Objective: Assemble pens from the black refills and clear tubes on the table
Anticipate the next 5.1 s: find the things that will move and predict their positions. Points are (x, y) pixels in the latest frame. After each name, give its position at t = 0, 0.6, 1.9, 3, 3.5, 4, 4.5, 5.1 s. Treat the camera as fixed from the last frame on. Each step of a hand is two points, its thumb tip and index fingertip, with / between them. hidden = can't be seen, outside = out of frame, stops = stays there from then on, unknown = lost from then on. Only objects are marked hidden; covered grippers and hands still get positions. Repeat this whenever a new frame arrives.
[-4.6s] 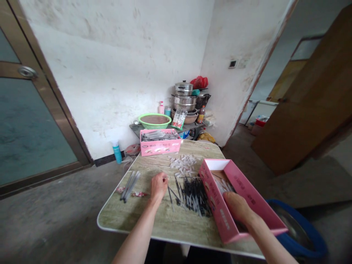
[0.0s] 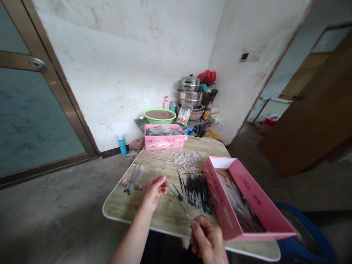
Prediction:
clear pen tube: (164, 180) (168, 183) (165, 181) (181, 190) stops
small black pen tip: (180, 197) hidden (182, 195) (194, 201) stops
left hand: (166, 178)/(167, 179) (171, 180)/(171, 183) (164, 180)/(164, 180) (183, 186)/(182, 187) (184, 187)/(184, 188) stops
right hand: (193, 220)/(193, 236) (189, 217)/(190, 234) (184, 197)/(183, 199) (197, 204)/(197, 204) (197, 204)/(197, 204) (201, 202)/(198, 206) stops

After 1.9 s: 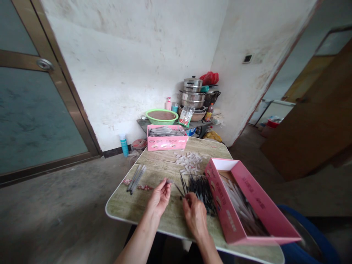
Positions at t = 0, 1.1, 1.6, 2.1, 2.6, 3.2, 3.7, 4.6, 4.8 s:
clear pen tube: (167, 182) (184, 191) (184, 190) (186, 190) (186, 189) (186, 189) (187, 190) (189, 192) (189, 198)
small black pen tip: (184, 197) (197, 203) (197, 203) (201, 203) (201, 202) (200, 202) (202, 203) hidden hidden
left hand: (166, 181)/(166, 180) (186, 187)/(185, 188) (187, 188)/(186, 189) (188, 188)/(188, 189) (188, 187)/(188, 188) (188, 187)/(188, 188) (189, 188)/(189, 189) (191, 190)/(190, 191) (191, 194)/(191, 196)
right hand: (186, 198)/(185, 201) (200, 205)/(199, 205) (200, 205)/(200, 206) (204, 204)/(200, 208) (204, 203)/(200, 208) (203, 203)/(200, 206) (203, 204)/(201, 210) (205, 204)/(198, 216) (200, 210)/(194, 219)

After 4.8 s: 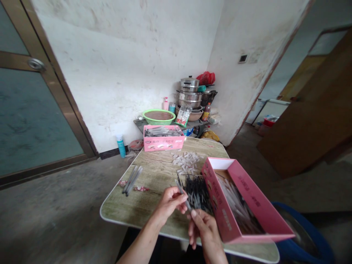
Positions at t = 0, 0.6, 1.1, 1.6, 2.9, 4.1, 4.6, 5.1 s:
clear pen tube: (185, 198) (192, 200) (193, 201) (191, 204) (188, 204) hidden (137, 184) (137, 184)
small clear pen cap: hidden hidden (176, 165) (175, 175) (181, 183) hidden hidden hidden
left hand: (187, 194)/(187, 197) (179, 171)/(182, 173) (179, 169)/(181, 167) (173, 176)/(177, 175) (183, 182)/(186, 181) (145, 171)/(146, 170) (178, 177)/(182, 175) (183, 173)/(186, 176)
right hand: (195, 210)/(190, 219) (201, 217)/(197, 226) (201, 217)/(198, 227) (201, 222)/(200, 239) (195, 223)/(194, 237) (189, 219)/(188, 232) (189, 217)/(187, 228) (190, 217)/(188, 228)

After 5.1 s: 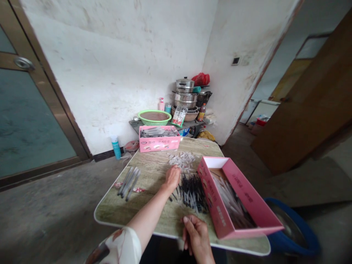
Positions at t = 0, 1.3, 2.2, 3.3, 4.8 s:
clear pen tube: hidden hidden (215, 192) (210, 189) (164, 186)
black pen refill: (179, 188) (173, 174) (168, 186) (183, 235) hidden
left hand: (179, 173)/(182, 176) (172, 177)/(173, 176) (175, 187)/(175, 188) (197, 214)/(192, 217) (165, 183)/(166, 185)
right hand: (185, 216)/(184, 227) (238, 205)/(234, 202) (211, 202)/(210, 206) (207, 194)/(206, 197) (191, 208)/(187, 216)

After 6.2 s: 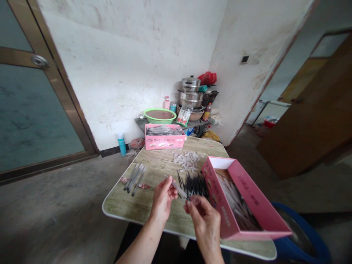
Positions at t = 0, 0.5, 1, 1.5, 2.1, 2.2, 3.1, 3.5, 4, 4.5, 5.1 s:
clear pen tube: (178, 188) (179, 189) (179, 188) (181, 189) (182, 189) (182, 189) (181, 189) (182, 191) (188, 194) (189, 193) (187, 195)
left hand: (173, 178)/(175, 182) (174, 178)/(175, 182) (175, 179)/(176, 182) (176, 179)/(178, 183) (176, 179)/(179, 183) (176, 179)/(179, 183) (176, 180)/(178, 183) (178, 181)/(180, 186) (177, 173)/(177, 171) (183, 171)/(185, 171) (176, 176)/(179, 175)
right hand: (189, 203)/(189, 202) (191, 204)/(190, 203) (192, 204)/(191, 201) (197, 199)/(192, 213) (195, 201)/(192, 206) (196, 201)/(192, 212) (194, 201)/(192, 207) (193, 202)/(192, 218) (193, 208)/(188, 219) stops

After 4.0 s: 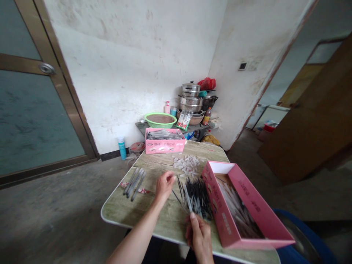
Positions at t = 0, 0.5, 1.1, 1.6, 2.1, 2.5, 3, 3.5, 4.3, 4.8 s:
clear pen tube: (188, 199) (189, 198) (186, 200) (185, 199) (184, 201) (185, 200) (185, 199) (146, 189) (143, 188) (143, 188)
left hand: (177, 178)/(176, 175) (183, 175)/(185, 176) (175, 181)/(179, 180) (178, 182)/(181, 183) (178, 181)/(182, 184) (180, 182)/(183, 185) (183, 183)/(186, 181) (153, 172)/(153, 171) (181, 177)/(185, 174) (179, 179)/(182, 178)

